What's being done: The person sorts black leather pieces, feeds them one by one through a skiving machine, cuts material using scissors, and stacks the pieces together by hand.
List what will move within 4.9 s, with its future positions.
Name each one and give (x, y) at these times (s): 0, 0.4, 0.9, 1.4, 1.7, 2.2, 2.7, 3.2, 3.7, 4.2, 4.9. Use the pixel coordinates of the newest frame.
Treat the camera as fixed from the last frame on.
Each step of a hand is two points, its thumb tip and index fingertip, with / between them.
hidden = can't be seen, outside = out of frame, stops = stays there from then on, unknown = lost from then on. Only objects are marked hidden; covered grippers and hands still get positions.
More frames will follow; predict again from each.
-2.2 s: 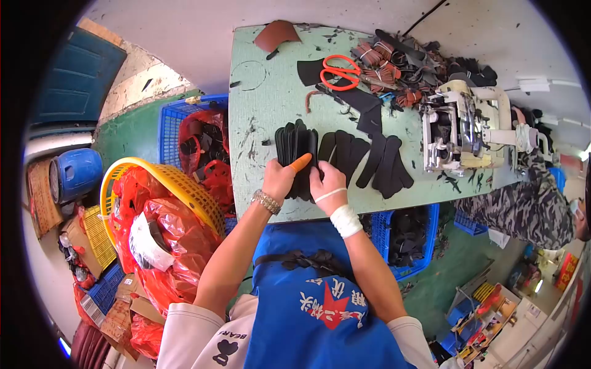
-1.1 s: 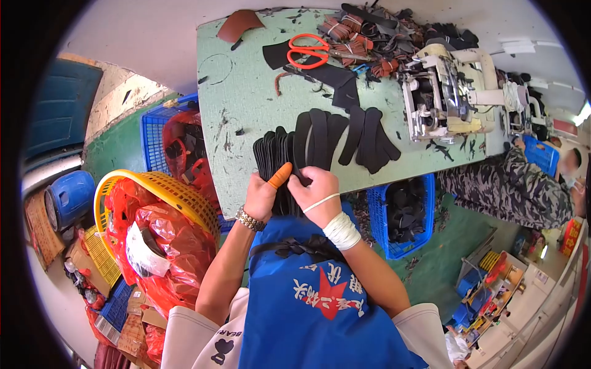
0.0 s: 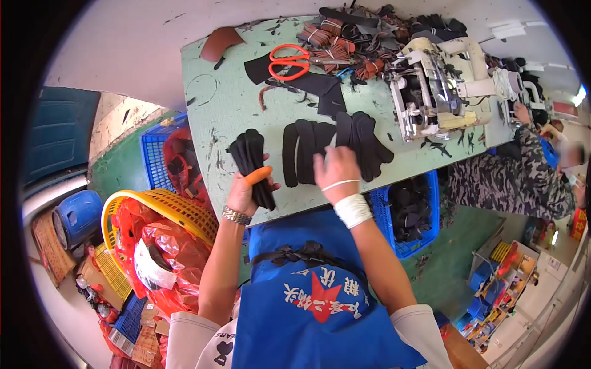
stack of black leather pieces: (252, 164) (259, 149) (259, 155) (239, 168) (241, 168) (253, 219) (263, 230) (240, 191) (258, 175) (256, 169) (262, 190)
small pile of black leather strips: (314, 146) (316, 134) (306, 144) (302, 144) (302, 144) (302, 144) (302, 144) (302, 144) (302, 134) (315, 146) (315, 146)
left hand: (262, 169)/(264, 157) (272, 155)/(269, 157) (275, 163)/(274, 163) (248, 168)/(251, 167) (251, 176)/(252, 172) (242, 192)/(250, 173) (252, 199)/(255, 173) (248, 180)/(252, 172) (269, 167)/(268, 165) (268, 165)/(265, 160) (269, 190)/(271, 178)
right hand: (325, 155)/(332, 147) (311, 158)/(316, 156) (320, 159)/(322, 157) (282, 169)/(284, 165) (261, 180)/(264, 176) (265, 218)/(246, 227) (273, 223)/(247, 242) (298, 163)/(310, 163) (299, 154)/(306, 153) (287, 175)/(292, 180) (285, 200)/(287, 198)

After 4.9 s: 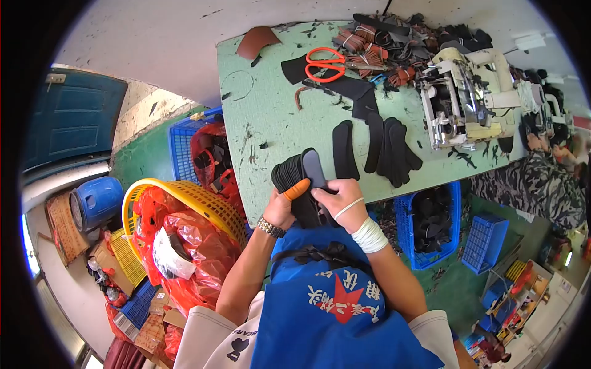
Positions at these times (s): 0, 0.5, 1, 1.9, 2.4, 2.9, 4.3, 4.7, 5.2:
stack of black leather pieces: (295, 186) (297, 185) (277, 183) (338, 174) (327, 181) (333, 162) (486, 200) (487, 163) (485, 143)
grey-black leather strip: (316, 179) (316, 177) (383, 158) (396, 178) (380, 145) hidden hidden hidden hidden
left hand: (303, 187)/(304, 176) (307, 188)/(309, 175) (282, 178)/(286, 166) (347, 171)/(353, 163) (332, 175)/(331, 164) (339, 159)/(336, 150) (492, 175)/(488, 158) (489, 147)/(482, 142) (478, 120)/(471, 110)
right hand: (318, 198)/(319, 196) (314, 195)/(324, 196) (372, 167)/(376, 174) (391, 183)/(385, 187) (369, 163)/(373, 167) (391, 154)/(394, 151) (490, 209)/(478, 218) (495, 181)/(484, 172) (497, 153)/(492, 161)

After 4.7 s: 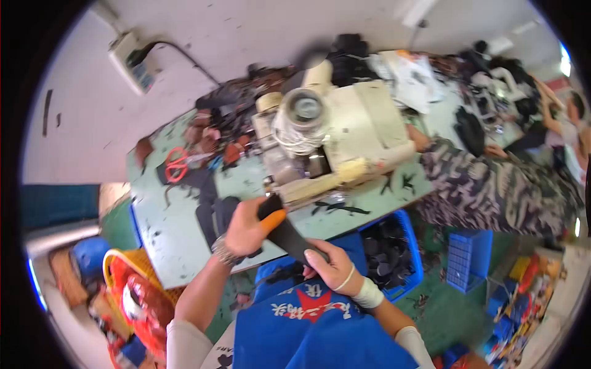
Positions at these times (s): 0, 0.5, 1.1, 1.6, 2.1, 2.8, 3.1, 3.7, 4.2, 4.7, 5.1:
stack of black leather pieces: (289, 236) (291, 208) (296, 205) (300, 205) (302, 204) (307, 201) (307, 200) (304, 200) (309, 200) stops
left hand: (280, 218)/(280, 211) (286, 179)/(285, 167) (294, 183)/(289, 158) (279, 188)/(277, 174) (281, 186)/(280, 174) (286, 180)/(284, 159) (279, 183)/(278, 166) (284, 183)/(285, 187) (287, 183)/(280, 175) (283, 187)/(277, 181) (288, 185)/(283, 179)
right hand: (307, 256)/(299, 245) (310, 218)/(301, 231) (314, 216)/(305, 228) (316, 216)/(308, 228) (317, 218)/(308, 228) (320, 215)/(309, 223) (319, 216)/(307, 223) (314, 222)/(308, 228) stops

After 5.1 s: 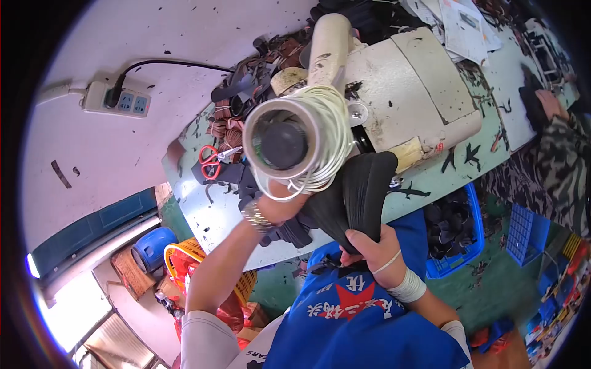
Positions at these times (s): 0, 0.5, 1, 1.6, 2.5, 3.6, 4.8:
stack of black leather pieces: (353, 200) (357, 200) (359, 197) (365, 197) (369, 204) (444, 228) (270, 218)
left hand: (325, 183)/(320, 172) (323, 181)/(316, 171) (314, 181)/(316, 181) (320, 177)/(321, 175) (349, 181)/(332, 192) (295, 152)/(308, 160) (288, 231)/(275, 212)
right hand: (354, 233)/(349, 237) (353, 235)/(349, 237) (354, 234)/(350, 237) (361, 233)/(358, 235) (359, 239)/(355, 238) (448, 241)/(442, 241) (373, 188)/(374, 169)

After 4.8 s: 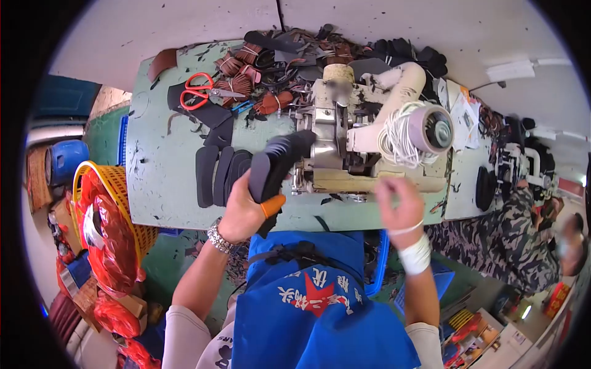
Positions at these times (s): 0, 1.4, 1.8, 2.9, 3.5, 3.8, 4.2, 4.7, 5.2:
stack of black leather pieces: (272, 175) (350, 208) (352, 208) (323, 229) (339, 208) (310, 195) (335, 219) (331, 244) (337, 250)
curved black leather strip: hidden hidden hidden hidden hidden hidden (400, 185) (412, 155) (412, 155)
left hand: (287, 195)/(279, 172) (318, 208)/(319, 193) (318, 209)/(320, 194) (312, 248)/(304, 223) (330, 200)/(317, 204) (308, 170)/(294, 175) (325, 175)/(327, 164) (316, 252)/(324, 240) (321, 258)/(332, 241)
right hand: (376, 191)/(382, 178) (340, 107)/(337, 92) (342, 108)/(336, 91) (417, 149)/(426, 148) (354, 206)/(357, 195) (385, 175)/(389, 162) (401, 179)/(406, 170) (369, 120)/(373, 109) (343, 114)/(341, 95)

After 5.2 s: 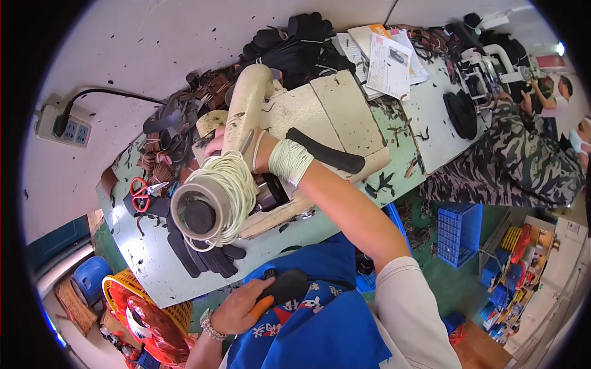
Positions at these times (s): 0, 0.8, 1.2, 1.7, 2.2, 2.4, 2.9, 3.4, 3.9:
stack of black leather pieces: (283, 288) (247, 261) (235, 249) (236, 258) (213, 254) (227, 252) (263, 246) (269, 259) (275, 272)
few curved black leather strips: hidden hidden hidden (326, 200) (315, 196) (295, 213) (286, 215) (287, 209) (331, 143)
left hand: (268, 301)/(274, 281) (235, 255)/(226, 270) (222, 234)/(215, 248) (219, 228)/(227, 236) (218, 233)/(225, 229) (226, 230)/(230, 221) (217, 229)/(218, 215) (230, 235)/(230, 212) (255, 266)/(254, 273)
right hand: (221, 168)/(210, 152) (214, 234)/(196, 210) (212, 221)/(192, 188) (321, 209)/(313, 198) (313, 206)/(314, 200) (289, 216)/(287, 209) (289, 211)/(288, 204) (287, 214)/(283, 206) (324, 186)/(333, 179)

